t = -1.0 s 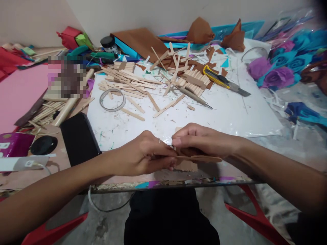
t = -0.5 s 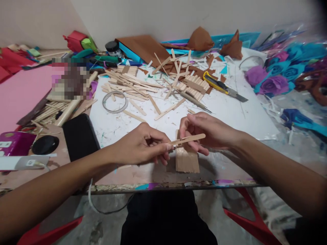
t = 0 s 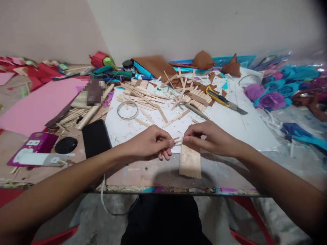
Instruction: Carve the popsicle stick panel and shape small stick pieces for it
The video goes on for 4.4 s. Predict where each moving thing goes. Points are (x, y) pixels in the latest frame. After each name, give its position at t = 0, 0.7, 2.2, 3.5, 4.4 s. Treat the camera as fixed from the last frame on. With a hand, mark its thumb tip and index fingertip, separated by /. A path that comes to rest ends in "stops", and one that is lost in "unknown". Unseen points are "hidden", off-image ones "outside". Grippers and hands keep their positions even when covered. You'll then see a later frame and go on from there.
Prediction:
left hand: (178, 143)/(174, 153) (154, 114)/(157, 112) (139, 109)/(143, 110) (123, 130)/(119, 132) (129, 129)/(131, 127)
right hand: (185, 140)/(186, 144) (218, 95)/(222, 78) (196, 116)/(193, 111) (198, 115)/(192, 113) (198, 115)/(191, 113)

